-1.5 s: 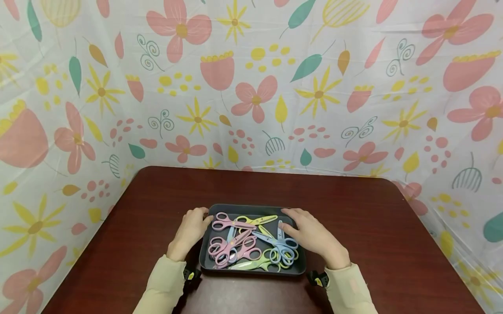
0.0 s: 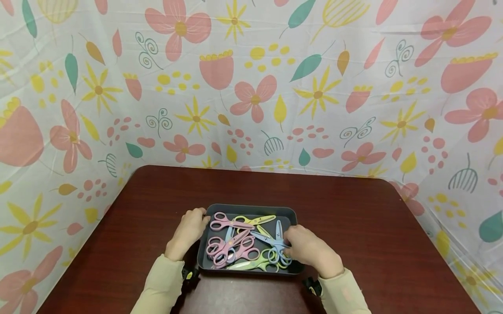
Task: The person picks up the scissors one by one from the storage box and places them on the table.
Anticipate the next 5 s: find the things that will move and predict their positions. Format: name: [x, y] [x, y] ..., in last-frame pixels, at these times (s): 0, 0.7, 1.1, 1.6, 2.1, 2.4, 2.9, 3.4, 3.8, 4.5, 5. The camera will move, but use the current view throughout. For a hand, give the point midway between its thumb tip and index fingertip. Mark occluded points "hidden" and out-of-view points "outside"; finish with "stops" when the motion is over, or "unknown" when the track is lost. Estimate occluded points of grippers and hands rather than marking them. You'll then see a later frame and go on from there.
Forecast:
light blue scissors: [274, 242] [274, 241] [274, 239] [280, 222] [294, 206] [301, 199] [315, 193] [321, 192] [328, 191] [345, 189] [354, 187]
right hand: [296, 251] [298, 251] [298, 246] [302, 231] [316, 214] [321, 207] [333, 202] [340, 200] [345, 200] [360, 198] [368, 196]

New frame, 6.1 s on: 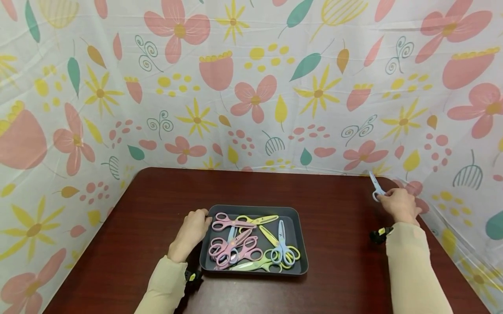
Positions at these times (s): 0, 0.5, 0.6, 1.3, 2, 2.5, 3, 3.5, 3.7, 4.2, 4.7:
light blue scissors: [378, 188] [375, 191] [374, 192] [369, 192] stops
right hand: [389, 197] [386, 199] [385, 201] [381, 200] [380, 201] [380, 185] [366, 176] [343, 180] [335, 182] [316, 194] [298, 211]

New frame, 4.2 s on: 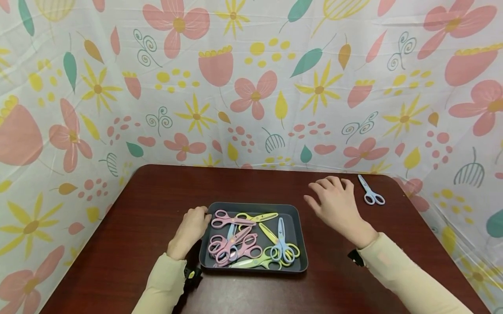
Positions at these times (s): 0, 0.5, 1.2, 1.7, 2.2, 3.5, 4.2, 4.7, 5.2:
light blue scissors: [281, 241] [281, 241] [281, 241] [281, 241] [281, 237] [275, 239] [274, 236] [279, 219] [291, 205]
right hand: [316, 192] [298, 209] [291, 229] [293, 242] [291, 250] [294, 254] [297, 246] [301, 224] [313, 211]

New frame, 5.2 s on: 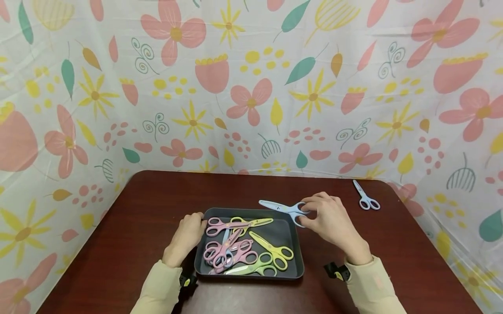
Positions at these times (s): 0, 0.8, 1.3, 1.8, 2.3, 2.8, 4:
light blue scissors: [286, 209] [302, 200] [305, 198] [308, 197] [318, 195] [326, 196] [339, 190]
right hand: [308, 215] [322, 207] [326, 205] [327, 205] [335, 201] [342, 204] [350, 201]

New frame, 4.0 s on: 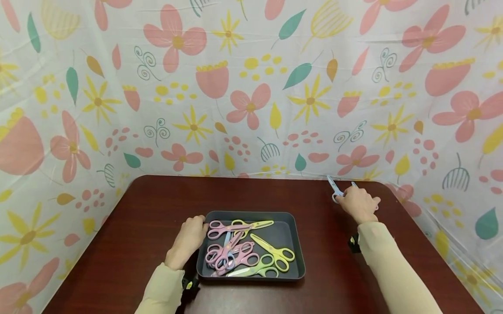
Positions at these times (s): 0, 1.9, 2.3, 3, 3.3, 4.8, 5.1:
right hand: [349, 202] [352, 202] [352, 201] [350, 195] [344, 191] [272, 224] [265, 229]

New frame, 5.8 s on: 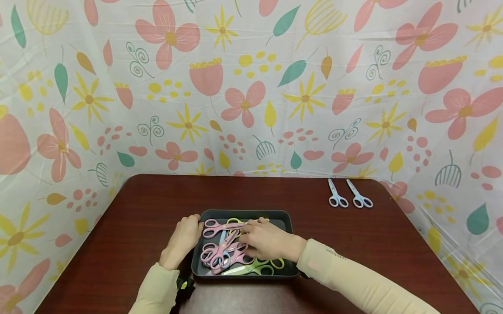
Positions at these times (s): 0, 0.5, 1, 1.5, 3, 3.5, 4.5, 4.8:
pink scissors: [234, 257] [235, 257] [235, 258] [236, 257] [259, 228] [277, 210] [315, 193] [327, 191]
right hand: [251, 249] [253, 255] [254, 254] [256, 251] [288, 225] [304, 212] [335, 204] [343, 203]

